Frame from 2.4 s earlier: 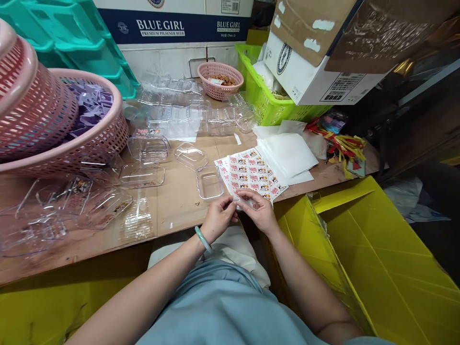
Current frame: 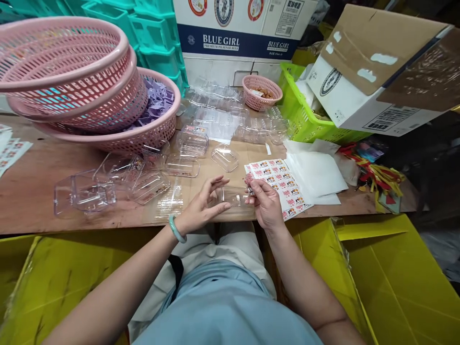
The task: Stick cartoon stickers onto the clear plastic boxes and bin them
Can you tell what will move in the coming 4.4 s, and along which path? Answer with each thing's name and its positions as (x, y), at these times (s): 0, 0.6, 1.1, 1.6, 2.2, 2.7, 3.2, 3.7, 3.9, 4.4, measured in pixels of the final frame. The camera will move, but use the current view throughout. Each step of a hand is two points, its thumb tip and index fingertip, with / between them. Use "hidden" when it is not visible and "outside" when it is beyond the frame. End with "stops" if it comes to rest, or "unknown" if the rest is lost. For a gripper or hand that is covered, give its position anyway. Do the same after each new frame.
clear plastic box: (231, 196) (223, 200) (223, 200) (223, 199) (223, 199) (223, 198) (224, 200) stops
cartoon sticker: (249, 189) (227, 200) (226, 201) (227, 200) (227, 200) (227, 201) stops
left hand: (228, 204)/(227, 182) (223, 211)/(229, 187) (222, 212)/(229, 188) (222, 214)/(229, 188) (223, 213)/(229, 188) (227, 201)/(228, 190) (228, 201)/(224, 187) (227, 202)/(221, 186) (227, 203)/(219, 187) (226, 203)/(217, 187)
right hand: (252, 183)/(249, 183) (230, 197)/(233, 205) (228, 199)/(234, 208) (229, 198)/(235, 206) (228, 198)/(234, 206) (227, 198)/(233, 207) (230, 202)/(231, 209) (240, 199)/(237, 188) stops

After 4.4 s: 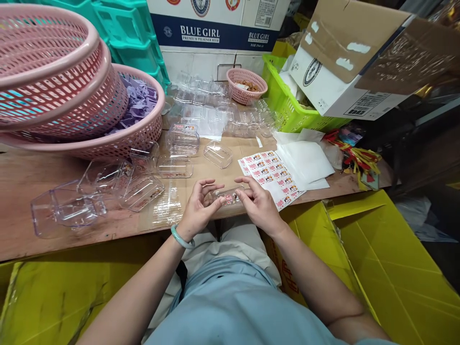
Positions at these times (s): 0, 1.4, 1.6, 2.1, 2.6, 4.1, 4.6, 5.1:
cartoon sticker: (229, 198) (230, 205) (231, 204) (230, 203) (230, 200) (238, 197) (229, 200) (226, 200)
left hand: (226, 199)/(214, 184) (230, 205)/(217, 186) (230, 207)/(217, 184) (228, 204)/(215, 182) (229, 205)/(216, 182) (228, 203)/(213, 183) (226, 197)/(221, 188) (212, 193)/(218, 185)
right hand: (238, 191)/(235, 183) (242, 201)/(236, 186) (245, 203)/(234, 191) (243, 200)/(236, 185) (244, 198)/(235, 183) (233, 195)/(245, 178) (233, 191)/(234, 183) (241, 189)/(234, 184)

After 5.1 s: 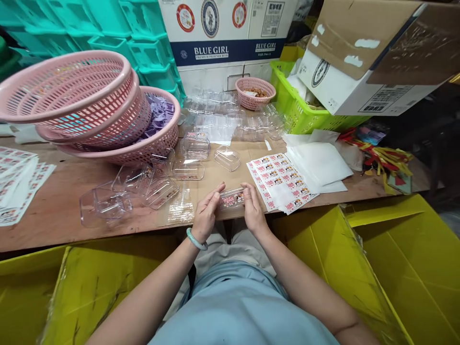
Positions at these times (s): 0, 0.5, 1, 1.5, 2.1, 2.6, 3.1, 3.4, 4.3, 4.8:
clear plastic box: (231, 198) (211, 201) (211, 195) (218, 199) (215, 214) (223, 224) (224, 225) stops
cartoon sticker: (233, 200) (212, 204) (214, 197) (219, 202) (215, 210) (224, 219) (226, 221) stops
left hand: (219, 193)/(225, 186) (197, 197)/(208, 192) (208, 205)/(188, 183) (206, 202)/(201, 187) (223, 215)/(217, 189) (228, 221)/(230, 201) (231, 222)/(236, 203) (231, 222)/(237, 202) (232, 219)/(232, 200) (234, 221)/(236, 201)
right hand: (247, 189)/(241, 186) (222, 191)/(219, 187) (226, 187)/(226, 182) (228, 198)/(232, 190) (232, 210)/(233, 187) (237, 215)/(225, 199) (238, 216)/(228, 203) stops

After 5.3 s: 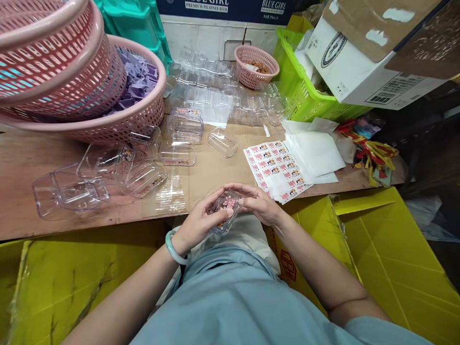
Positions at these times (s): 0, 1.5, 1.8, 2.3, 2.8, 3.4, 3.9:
clear plastic box: (226, 211) (226, 194) stops
cartoon sticker: (228, 206) hidden hidden hidden hidden hidden (233, 194)
left hand: (233, 209)/(229, 186) (238, 200)/(220, 173) (238, 199)/(219, 171) (240, 199)/(221, 173) (241, 201)/(224, 173) (241, 201)/(223, 174) (237, 201)/(219, 174)
right hand: (237, 202)/(227, 187) (242, 186)/(240, 189) (239, 188)/(239, 190) (243, 187)/(240, 188) (243, 191)/(245, 191) (242, 188)/(245, 188) (256, 175)/(258, 176)

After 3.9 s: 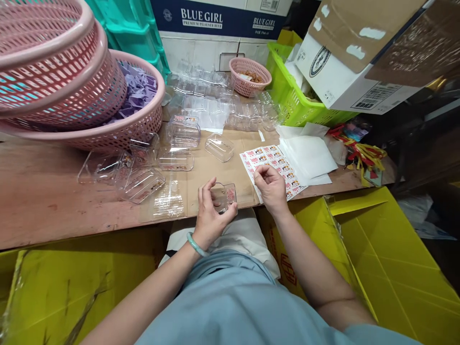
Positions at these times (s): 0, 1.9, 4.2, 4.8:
clear plastic box with sticker: (144, 152) (144, 152) (144, 152) (121, 168)
left hand: (234, 204)/(216, 178) (122, 175)/(55, 159) unknown
right hand: (252, 178)/(253, 179) (177, 158)/(186, 138) outside (191, 133)/(184, 113)

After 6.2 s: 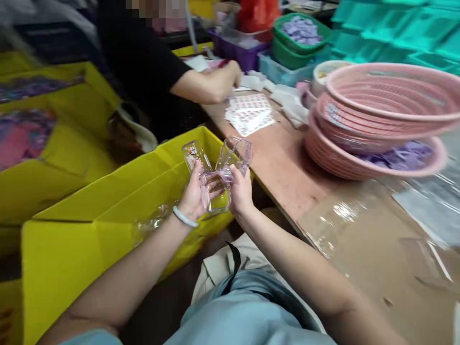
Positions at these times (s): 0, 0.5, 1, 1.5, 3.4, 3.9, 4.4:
clear plastic box: (424, 259) (424, 259) (424, 259) (428, 270) hidden hidden hidden
long stack of clear plastic boxes: hidden hidden hidden hidden (280, 133) (308, 145) hidden

